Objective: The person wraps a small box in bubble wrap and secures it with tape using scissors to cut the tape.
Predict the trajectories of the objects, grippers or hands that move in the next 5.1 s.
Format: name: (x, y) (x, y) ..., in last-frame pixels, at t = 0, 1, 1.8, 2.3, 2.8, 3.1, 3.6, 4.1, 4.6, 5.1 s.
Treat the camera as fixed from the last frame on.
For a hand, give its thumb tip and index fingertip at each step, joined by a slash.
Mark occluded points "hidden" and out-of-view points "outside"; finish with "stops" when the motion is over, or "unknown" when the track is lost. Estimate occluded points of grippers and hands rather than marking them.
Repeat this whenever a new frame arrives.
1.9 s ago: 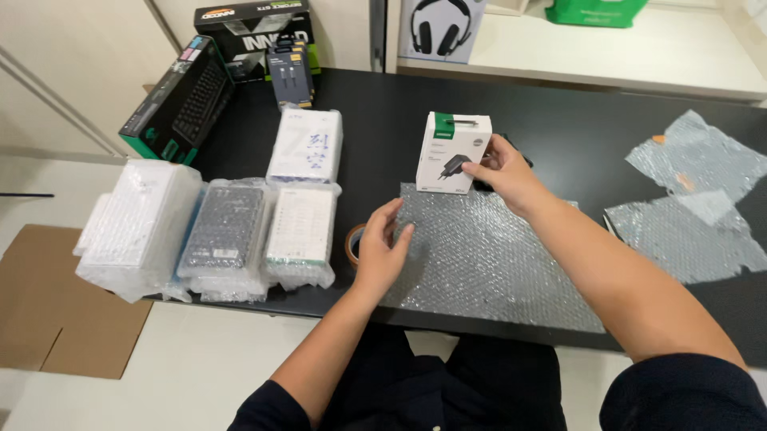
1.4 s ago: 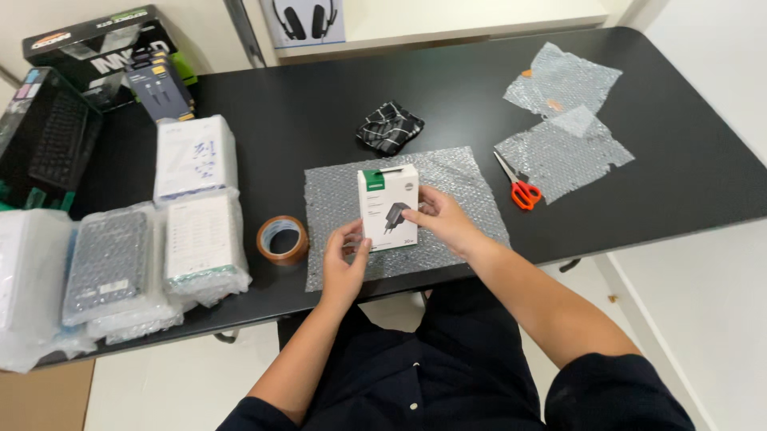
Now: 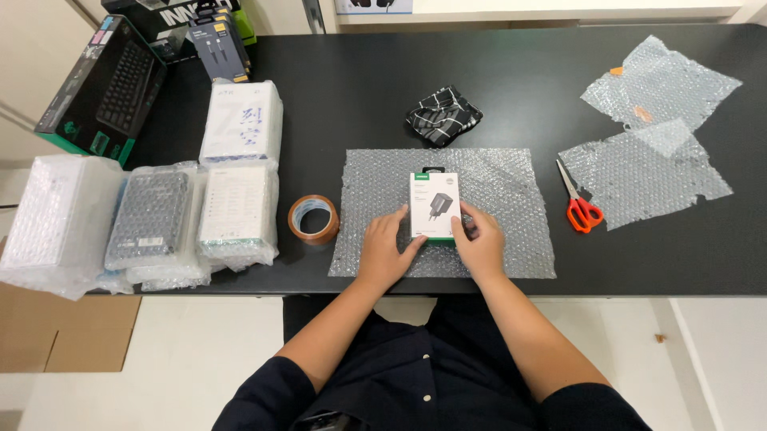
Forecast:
brown packing tape roll: (314, 219) (314, 219) (317, 206) (400, 209) (406, 219) (405, 220) (400, 222) stops
left hand: (425, 239)/(407, 211) (422, 242)/(417, 217) (332, 218)/(321, 208) (400, 239)/(392, 228) (410, 252)/(404, 241) (409, 256)/(405, 244) stops
right hand: (456, 219)/(462, 206) (449, 217)/(452, 207) (468, 218)/(467, 210) (436, 223)/(439, 210) (416, 240)/(414, 232) (417, 241)/(421, 239) (422, 244)/(424, 247) (410, 250)/(410, 247) (414, 248)/(416, 245) (422, 246)/(423, 243)

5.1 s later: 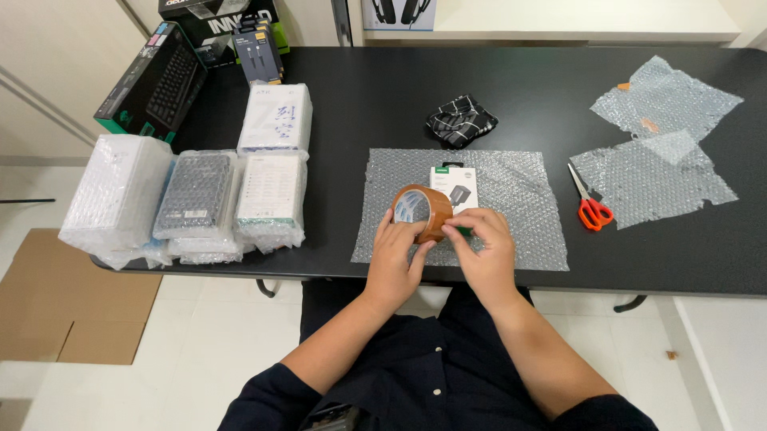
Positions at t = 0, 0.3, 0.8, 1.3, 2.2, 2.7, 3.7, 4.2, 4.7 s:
right hand: (446, 226)/(448, 222) (448, 227)/(449, 219) (450, 225)/(450, 226) (443, 230)/(446, 221) (439, 238)/(448, 224) (442, 243)/(445, 239) (451, 227)/(451, 220) (456, 223)/(453, 225) (455, 230)/(453, 227)

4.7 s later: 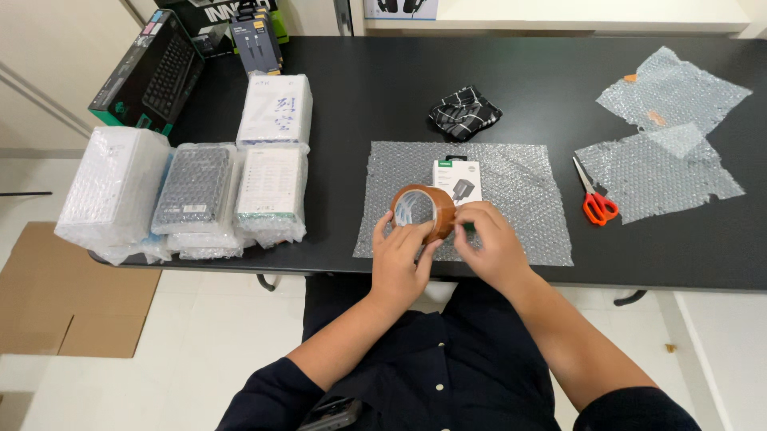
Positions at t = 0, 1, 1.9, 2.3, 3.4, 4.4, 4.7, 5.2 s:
right hand: (459, 226)/(457, 223) (461, 230)/(463, 231) (447, 228)/(451, 223) (454, 232)/(456, 232) (451, 231)/(454, 232) (450, 232)/(451, 229) (442, 240)/(444, 242) (447, 230)/(447, 227)

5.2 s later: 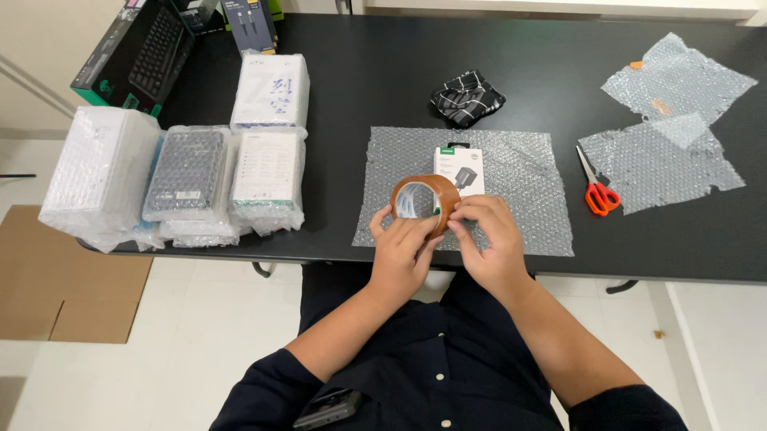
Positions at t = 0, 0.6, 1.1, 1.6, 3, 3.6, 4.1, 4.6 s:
brown packing tape roll: (425, 204) (420, 205) (420, 206) (422, 208) (423, 211) (422, 212) (413, 215) (434, 247)
left hand: (442, 238)/(439, 220) (435, 236)/(434, 220) (436, 237)/(433, 221) (440, 239)/(437, 222) (440, 238)/(434, 221) (442, 238)/(435, 222) (437, 234)/(425, 219) (451, 254)/(443, 232)
right hand: (452, 219)/(452, 216) (440, 231)/(443, 231) (440, 228)/(442, 227) (446, 218)/(446, 213) (447, 220)/(444, 209) (453, 218)/(451, 220) (453, 219)/(453, 221) (449, 225)/(452, 225)

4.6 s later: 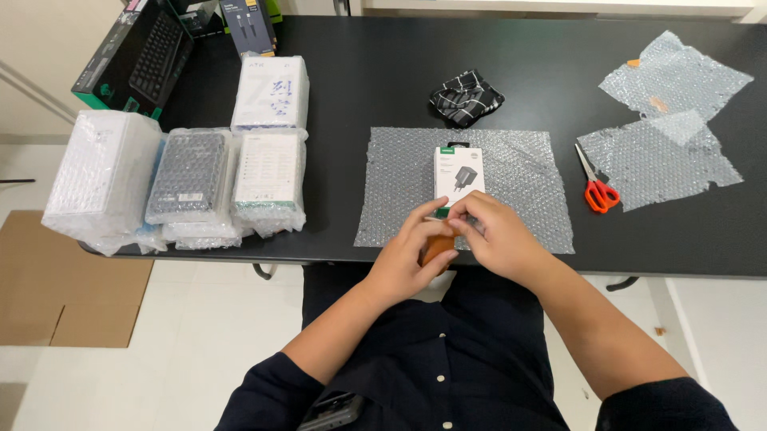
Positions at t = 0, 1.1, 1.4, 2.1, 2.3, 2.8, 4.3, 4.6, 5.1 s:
brown packing tape roll: (436, 245) (440, 270) (446, 271) (448, 270) (444, 268) (440, 261) (448, 256) (448, 259) (443, 265)
orange-handled scissors: (594, 182) (594, 182) (596, 185) (597, 184) (599, 185) (601, 189) (513, 232) stops
left hand: (454, 252)/(445, 230) (450, 260)/(455, 233) (456, 259)/(461, 231) (459, 263)/(462, 231) (456, 257)/(459, 227) (454, 252)/(456, 222) (463, 251)/(466, 214) (465, 256)/(468, 217) (459, 267)/(460, 208)
right hand: (451, 223)/(454, 223) (571, 196)/(566, 190) (595, 216)/(597, 209) (610, 202)/(609, 194) (595, 208)/(605, 200) (605, 205)/(612, 192) (513, 258)/(501, 228) (514, 260)/(505, 229) (518, 262)/(509, 235)

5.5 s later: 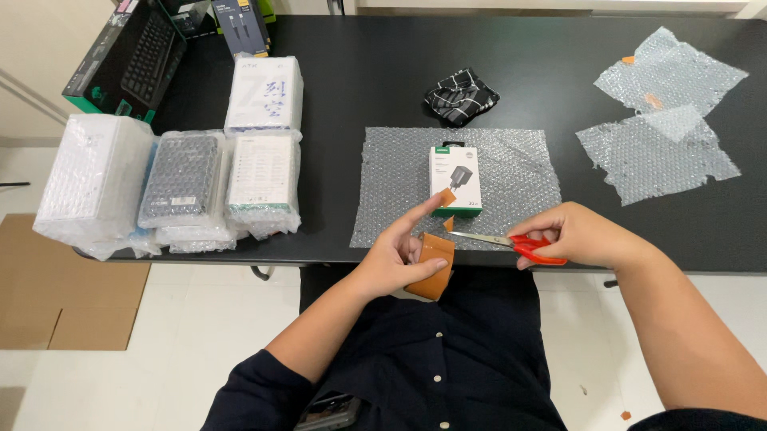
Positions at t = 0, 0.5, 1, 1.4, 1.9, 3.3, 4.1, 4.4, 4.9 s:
brown packing tape roll: (429, 267) (407, 244) (327, 208) (318, 203) stops
orange-handled scissors: (513, 243) (510, 236) (492, 249) (490, 253) (482, 258) (593, 204) (597, 189) stops
large rectangular bubble wrap sheet: (459, 189) (459, 189) (459, 189) (459, 189) (459, 189) (459, 189) (461, 189) (463, 186) (430, 183)
small piece of brown tape: (447, 196) (404, 178) (347, 151) (336, 145) (432, 192) (345, 175) hidden hidden (349, 144)
small piece of brown tape: (449, 224) (457, 209) (455, 218) (449, 218) (443, 232) (387, 198) (388, 167) (383, 161) hidden
left hand: (443, 264)/(441, 199) (420, 243)/(419, 196) (356, 206)/(368, 168) (372, 192)/(366, 175) (435, 228)/(439, 224) (381, 200)/(366, 180) (385, 168)/(367, 166) (381, 159)/(372, 160) (371, 165)/(376, 157)
right hand: (525, 256)/(504, 243) (523, 266)/(500, 234) (498, 286)/(486, 238) (493, 288)/(477, 243) (488, 291)/(475, 248) (577, 212)/(608, 211) (536, 199)/(552, 197) (531, 186)/(545, 175) (440, 182)/(448, 167)

